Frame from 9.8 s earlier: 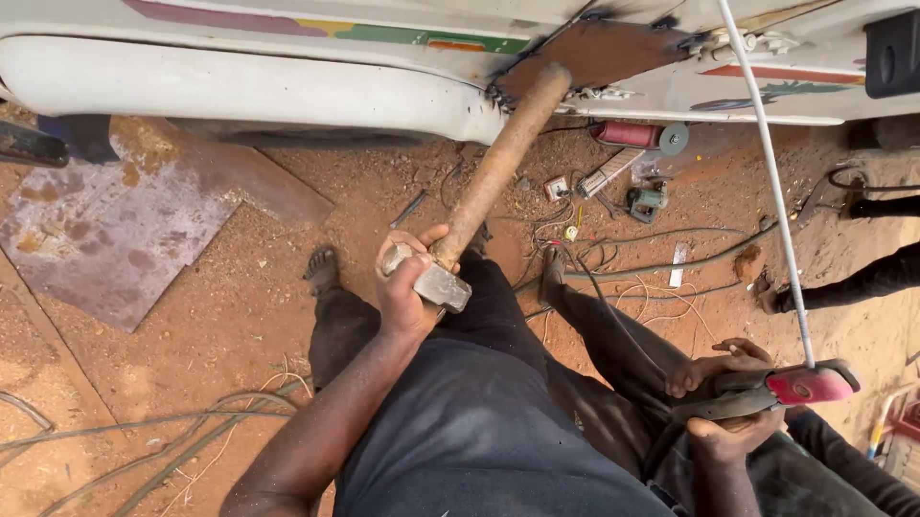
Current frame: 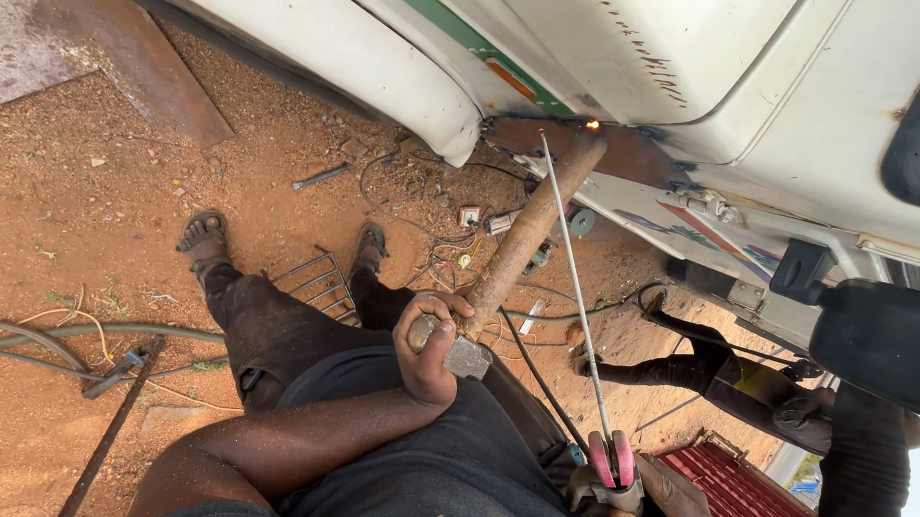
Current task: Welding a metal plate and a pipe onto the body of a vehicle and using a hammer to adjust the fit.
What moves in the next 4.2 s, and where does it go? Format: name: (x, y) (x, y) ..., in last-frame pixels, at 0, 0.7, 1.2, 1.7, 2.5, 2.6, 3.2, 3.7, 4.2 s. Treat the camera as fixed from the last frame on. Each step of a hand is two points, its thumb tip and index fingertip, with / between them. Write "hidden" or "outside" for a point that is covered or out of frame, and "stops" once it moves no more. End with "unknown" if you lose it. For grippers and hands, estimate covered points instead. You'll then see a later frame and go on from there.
sledgehammer with wooden handle: (506, 266) (511, 264) (443, 393) (407, 366) (397, 303) (401, 302) (553, 226) (589, 169) (573, 171)
pink-jawed electrode holder with welding rod: hidden (631, 454) (478, 355) (434, 316) (417, 195) (422, 164) (348, 173) (327, 198) (325, 219)
left hand: (447, 329)/(450, 318) (450, 322)/(451, 314) (428, 426)/(428, 377) (401, 412)/(411, 372) (413, 315)/(399, 280) (418, 280)/(399, 259) (346, 251)/(338, 272) (326, 278)/(320, 284) (323, 288)/(321, 291)

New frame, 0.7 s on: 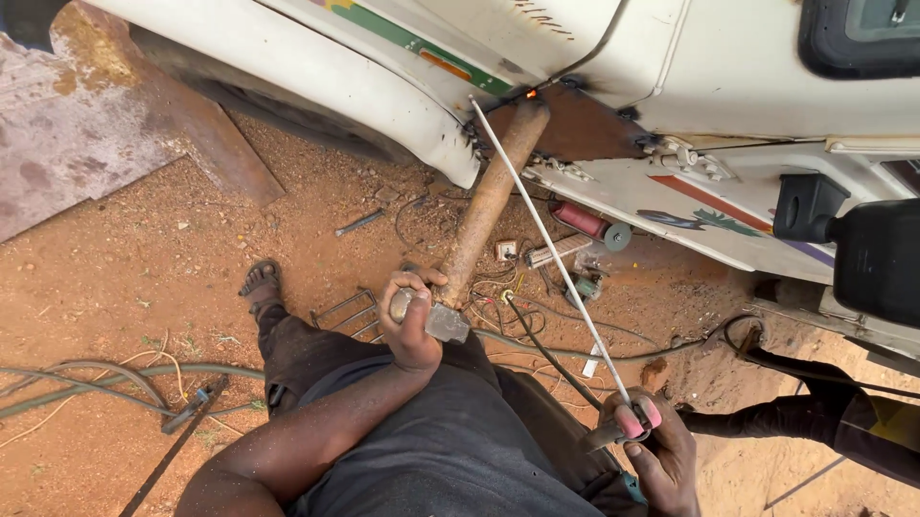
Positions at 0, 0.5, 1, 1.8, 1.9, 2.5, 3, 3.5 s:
sledgehammer with wooden handle: (474, 237) (425, 361) (384, 334) (377, 283) (377, 279) (520, 204) (552, 150) (542, 156)
pink-jawed electrode holder with welding rod: (632, 421) (454, 324) (400, 284) (373, 180) (371, 153) (314, 170) (303, 195) (306, 214)
left hand: (423, 295)/(425, 288) (411, 392)/(409, 347) (381, 375)/(392, 342) (380, 284)/(370, 257) (376, 248)/(368, 239) (316, 232)/(314, 252) (304, 258)/(302, 265) (306, 269)/(306, 273)
right hand: (632, 443)/(629, 400) (484, 343)/(475, 307) (416, 317)/(417, 269) (346, 299)/(370, 266) (358, 298)/(378, 261) (508, 204)/(540, 200) (520, 152)/(542, 153) (554, 153)/(536, 139)

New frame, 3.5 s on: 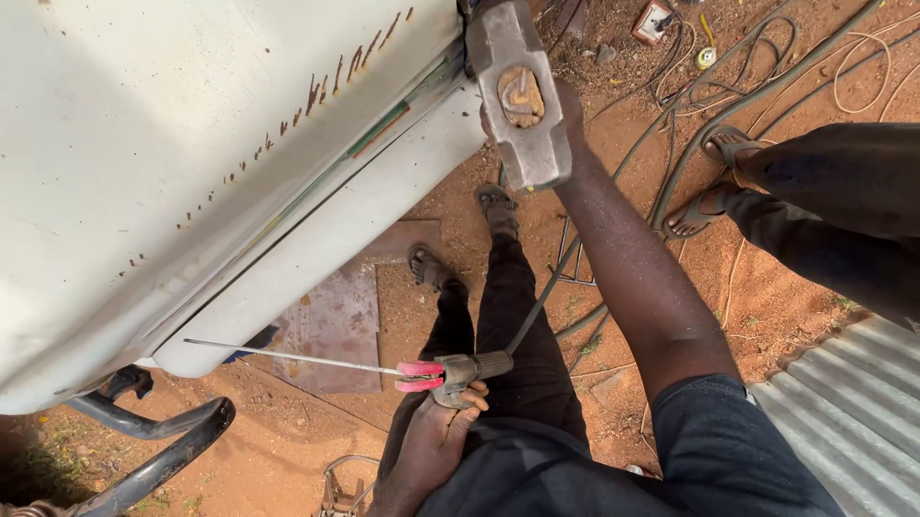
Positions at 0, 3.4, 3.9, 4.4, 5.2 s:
sledgehammer with wooden handle: (520, 98) (532, 91) (494, 52) (464, 69) (581, 54)
pink-jawed electrode holder with welding rod: (438, 373) hidden hidden (471, 376) (493, 367)
right hand: (526, 85)/(498, 87) (525, 95)/(537, 71) (480, 106)/(492, 45) (475, 98)/(478, 46) (519, 75)/(503, 25)

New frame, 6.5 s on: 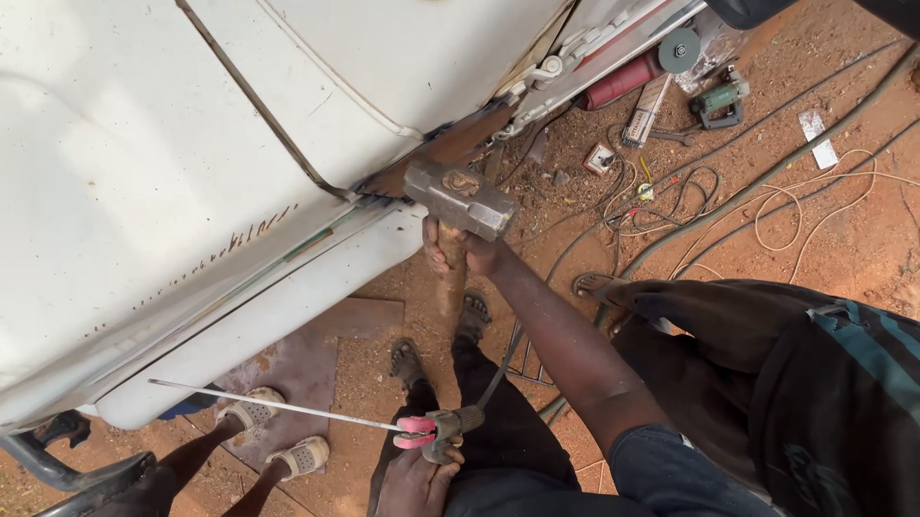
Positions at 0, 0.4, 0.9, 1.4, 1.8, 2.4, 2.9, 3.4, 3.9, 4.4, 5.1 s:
sledgehammer with wooden handle: (456, 230) (451, 257) (480, 219) (520, 217) (505, 206) (481, 227) (448, 239) (447, 249) (453, 251) (508, 505) (626, 505)
pink-jawed electrode holder with welding rod: (431, 429) (447, 436) (440, 440) (439, 428) (434, 424) (437, 430) (436, 423) (437, 432) (426, 430) (441, 439) (646, 455)
left hand: (461, 478)/(457, 469) (463, 470)/(458, 456) (464, 478)/(460, 458) (461, 468)/(457, 458) (459, 473)/(455, 460) (460, 464)/(458, 454) (461, 467)/(459, 459) (461, 469)/(458, 460) (448, 478)/(448, 471) outside/(470, 464) outside/(600, 462)
right hand: (465, 250)/(441, 250) (448, 272)/(432, 270) (505, 227)/(470, 225) (533, 218)/(489, 221) (529, 200)/(487, 216) (493, 235)/(467, 240) (457, 253)/(437, 255) (427, 261)/(424, 253) (439, 280)/(443, 260) outside/(499, 488) (624, 478)/(582, 419)

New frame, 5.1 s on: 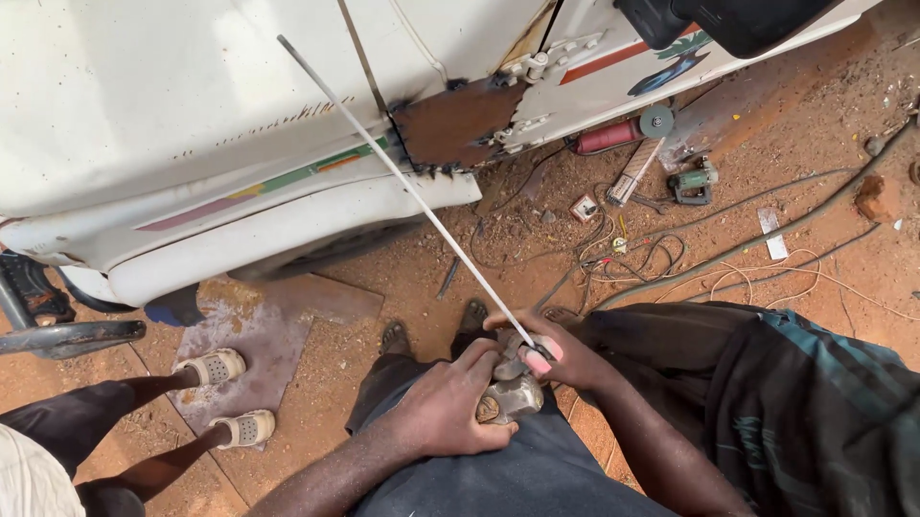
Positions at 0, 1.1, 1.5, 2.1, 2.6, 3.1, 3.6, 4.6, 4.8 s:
sledgehammer with wooden handle: (507, 395) (397, 301) (438, 260) (513, 228) (544, 211) (548, 220) stops
pink-jawed electrode holder with welding rod: (535, 355) (674, 351) (650, 324) (732, 254) (727, 236) (728, 222) (713, 230) stops
left hand: (510, 431)/(497, 360) (377, 352)/(363, 333) (450, 329)/(427, 323) (552, 282)/(536, 284) (613, 258)/(595, 263) (613, 275)/(595, 276) stops
right hand: (509, 361)/(492, 323) (668, 388)/(642, 342) (662, 339)/(650, 298) (747, 267)/(712, 254) (718, 278)/(715, 230) (712, 254)/(717, 206) (698, 256)/(712, 215) (697, 262)/(708, 221) (697, 261)/(705, 220)

